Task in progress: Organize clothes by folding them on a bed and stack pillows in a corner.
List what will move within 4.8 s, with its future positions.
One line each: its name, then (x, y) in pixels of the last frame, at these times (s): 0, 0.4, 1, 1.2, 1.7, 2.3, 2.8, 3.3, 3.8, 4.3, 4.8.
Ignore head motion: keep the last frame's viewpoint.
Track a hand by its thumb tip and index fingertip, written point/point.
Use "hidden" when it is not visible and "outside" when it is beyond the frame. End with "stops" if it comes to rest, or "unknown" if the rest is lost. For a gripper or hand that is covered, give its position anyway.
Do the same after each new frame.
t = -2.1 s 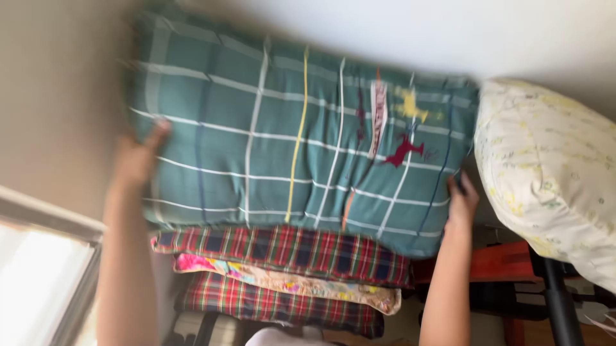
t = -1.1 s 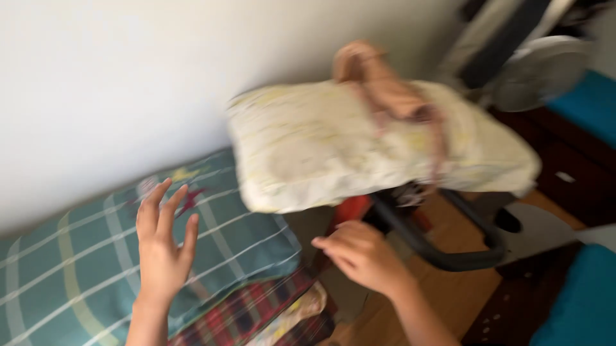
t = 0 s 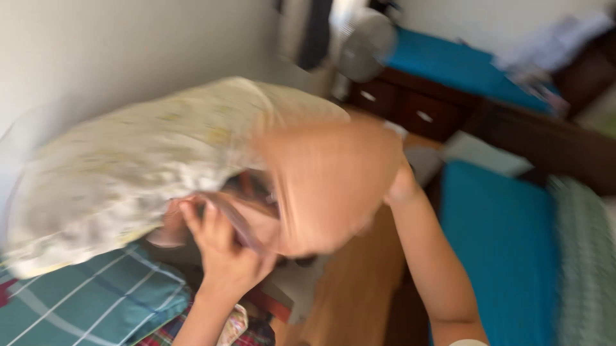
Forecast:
beige bra: (313, 187) (393, 249) outside outside outside outside outside outside outside outside outside
left hand: (276, 238)/(263, 227) (364, 261)/(375, 263) outside outside outside outside outside outside outside outside outside
right hand: (357, 149)/(355, 128) (442, 298)/(429, 297) outside outside outside outside outside outside outside outside outside

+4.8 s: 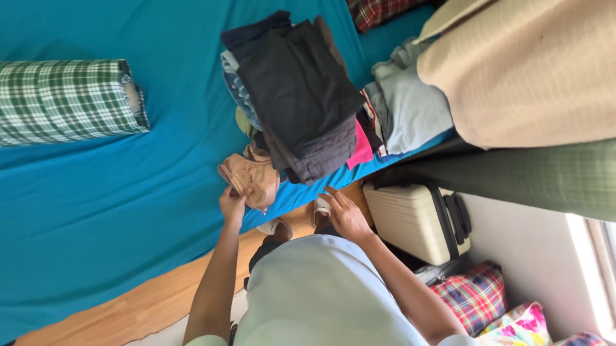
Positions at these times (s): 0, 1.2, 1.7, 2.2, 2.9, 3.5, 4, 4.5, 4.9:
beige bra: (252, 180) (377, 33) (384, 93) (387, 99) (411, 105) hidden hidden hidden hidden
beige curtain: (525, 72) outside outside outside stops
left hand: (253, 189)/(242, 183) (372, 56)/(360, 43) (381, 100)/(368, 88) (384, 92)/(377, 81) (419, 137)/(442, 103) outside outside outside outside
right hand: (332, 211)/(320, 194) (444, 58)/(451, 35) (433, 77)/(444, 53) (398, 99)/(412, 79) (437, 200)/(455, 186) outside outside outside outside

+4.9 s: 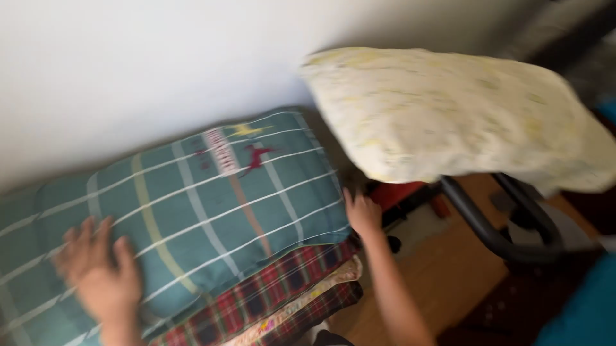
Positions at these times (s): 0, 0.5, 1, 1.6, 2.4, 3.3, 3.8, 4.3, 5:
teal checked pillow: (173, 221) (198, 232) stops
cream pillow with yellow flowers: (457, 120) (449, 143) (470, 186) (515, 288) (479, 312) outside outside outside outside
left hand: (123, 240)/(109, 224) (315, 147)/(346, 149) (367, 178)/(374, 167) (450, 240)/(454, 222) (445, 281)/(439, 272) outside outside outside (499, 328)/(501, 326)
right hand: (343, 193)/(351, 180) (549, 189)/(602, 132) outside outside outside outside outside outside outside

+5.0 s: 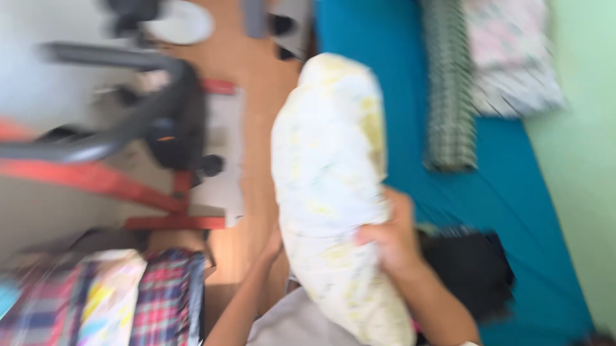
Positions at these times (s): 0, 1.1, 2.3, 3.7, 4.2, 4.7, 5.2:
cream pillow with yellow flowers: (332, 197) outside outside hidden hidden hidden hidden
black folded shorts: (467, 274) (467, 274) (467, 274) (467, 274) (490, 271) (514, 208) (426, 187)
right hand: (362, 239)/(351, 196) outside outside (393, 250)/(438, 276) (417, 267)/(449, 278) (438, 280)/(453, 273) (336, 250)/(348, 252)

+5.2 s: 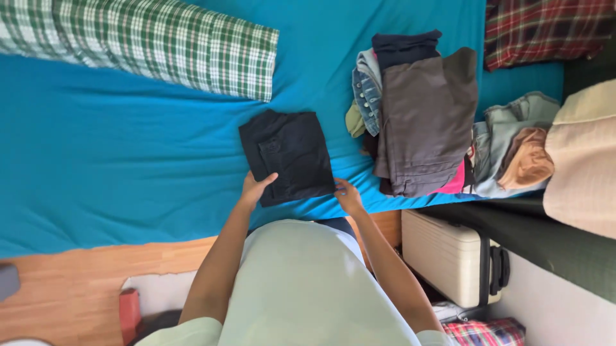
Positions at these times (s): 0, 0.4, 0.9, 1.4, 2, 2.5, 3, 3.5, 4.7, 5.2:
black folded shorts: (287, 157) (284, 158) (239, 128) stops
gray-brown folded shorts: (426, 125) (426, 125) (426, 125) (425, 123) (355, 137) (299, 149) (276, 148) (241, 152) (283, 88) (283, 88)
navy folded garment: (406, 48) (406, 48) (406, 48) (406, 48) (406, 48) (406, 48) (406, 48) (406, 48) (386, 70) (305, 155)
left hand: (277, 174)/(263, 163) (270, 175)/(260, 171) (277, 168)/(258, 142) (308, 191)/(306, 174) (269, 148)/(281, 144) (271, 169)/(241, 152) (250, 178)/(230, 159) (220, 174)/(192, 148) (288, 160)/(294, 156) (224, 137)/(258, 134)
right hand: (335, 193)/(335, 177) (333, 185)/(333, 167) (349, 119)/(390, 88) (411, 115)/(424, 100) (386, 177)/(390, 164) (302, 183)/(286, 163) (329, 173)/(335, 156) (279, 192)/(269, 167) (401, 81)/(400, 67) (329, 118)/(322, 128)

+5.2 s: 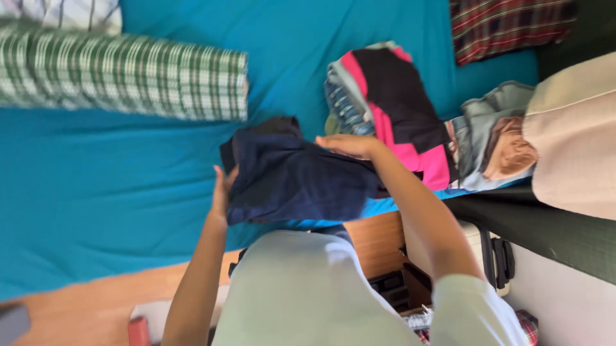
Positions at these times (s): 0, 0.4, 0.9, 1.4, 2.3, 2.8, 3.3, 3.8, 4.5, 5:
navy folded garment: (296, 181) (283, 180) (287, 173) (273, 163) (254, 190) (270, 183) stops
small black garment: (402, 96) (402, 96) (402, 96) (402, 96) (402, 96) (400, 88) (398, 97) (397, 99) (271, 137) (254, 160)
left hand: (216, 166)/(250, 160) (257, 183)/(233, 162) (281, 217)/(268, 200) (251, 231)/(257, 227) (243, 190)/(226, 187) (258, 166)/(244, 148) (314, 180)/(311, 159) (327, 180)/(325, 162) (260, 142)/(255, 121) (228, 185)/(219, 172)
right hand: (318, 141)/(313, 150) (325, 190)/(331, 191) (320, 124)/(310, 118) (265, 192)/(255, 166) (348, 123)/(365, 93) (389, 103)/(389, 73) (418, 126)/(432, 113) (420, 122)/(437, 117) (302, 163)/(307, 145) (314, 203)/(316, 189)

